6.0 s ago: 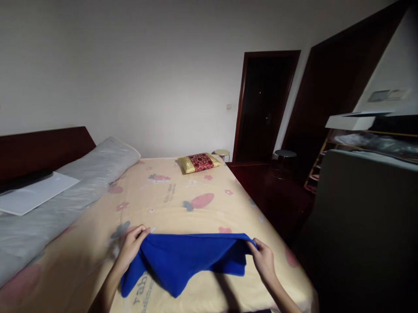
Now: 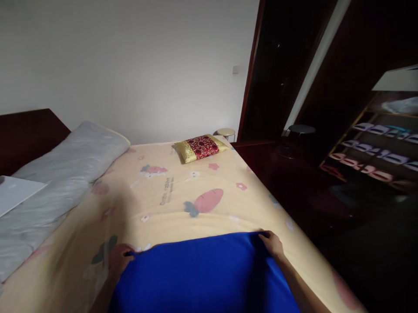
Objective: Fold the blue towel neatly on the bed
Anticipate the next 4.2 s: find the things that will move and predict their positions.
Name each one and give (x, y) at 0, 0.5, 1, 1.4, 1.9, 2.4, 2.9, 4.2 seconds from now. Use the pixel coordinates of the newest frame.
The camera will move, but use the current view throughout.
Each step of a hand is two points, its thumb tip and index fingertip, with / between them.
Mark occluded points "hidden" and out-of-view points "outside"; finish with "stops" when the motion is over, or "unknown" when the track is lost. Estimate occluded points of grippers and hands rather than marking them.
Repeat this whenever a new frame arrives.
blue towel: (202, 278) (197, 279) (199, 280) (202, 279) (200, 281) (202, 285) (203, 287) (201, 275)
right hand: (260, 234)/(261, 232) (218, 248)/(212, 234) (254, 248)/(253, 232) (204, 266)/(200, 247) (258, 250)/(260, 235) (211, 282)/(209, 261) (267, 281)/(267, 261) (212, 293)/(206, 275)

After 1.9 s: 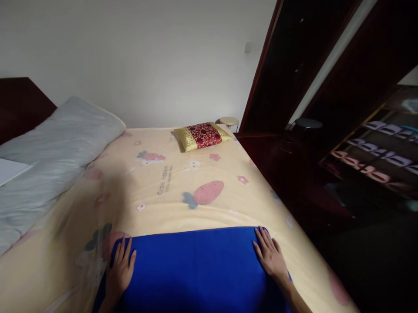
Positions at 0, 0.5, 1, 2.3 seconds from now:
left hand: (131, 255)/(128, 240) (187, 278)/(192, 260) (127, 290)/(130, 271) (173, 285)/(176, 267)
right hand: (256, 245)/(258, 230) (207, 274)/(206, 254) (262, 275)/(264, 255) (207, 282)/(202, 265)

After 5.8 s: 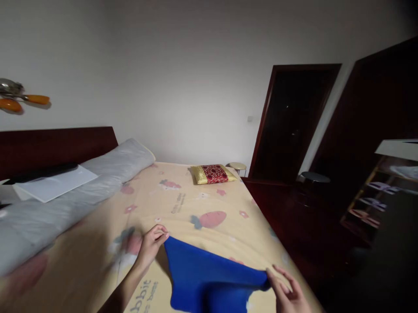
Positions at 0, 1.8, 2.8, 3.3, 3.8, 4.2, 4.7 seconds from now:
blue towel: (212, 280) (194, 295) (195, 280) (195, 281) (196, 287) (196, 286) (196, 275)
left hand: (170, 232)/(166, 234) outside outside/(197, 294) (184, 312)/(194, 294) unknown

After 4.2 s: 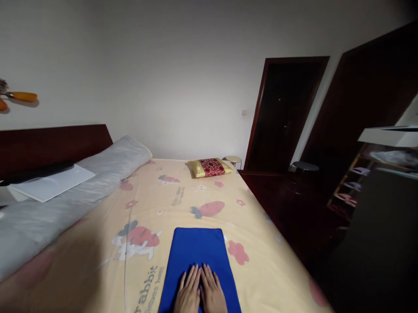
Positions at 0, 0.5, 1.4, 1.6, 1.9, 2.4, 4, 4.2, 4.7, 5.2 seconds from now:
blue towel: (199, 268) (199, 258) (199, 260) (200, 264) (198, 274) (198, 273) (198, 269) (198, 269) (198, 274) (199, 274)
left hand: (192, 288)/(200, 271) (191, 258)/(196, 243) (197, 258)/(200, 244) (189, 268)/(191, 253) (163, 286)/(169, 272) outside (156, 311)/(159, 306) (156, 311)/(159, 307) outside/(196, 310) outside
right hand: (201, 285)/(200, 269) (203, 263)/(203, 248) (204, 262)/(202, 249) (209, 279)/(208, 263) (234, 295)/(227, 279) outside/(228, 309) outside/(236, 302) outside/(236, 301) outside/(207, 312) outside

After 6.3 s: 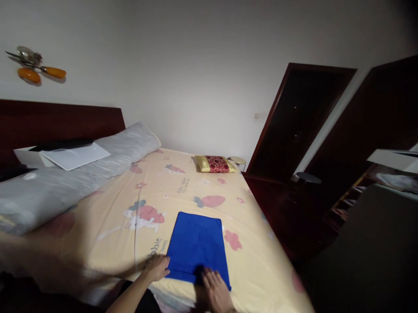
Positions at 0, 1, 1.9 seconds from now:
left hand: (166, 272)/(167, 269) (173, 276)/(186, 265) (178, 276)/(184, 258)
right hand: (210, 286)/(199, 272) (215, 289)/(213, 273) unknown

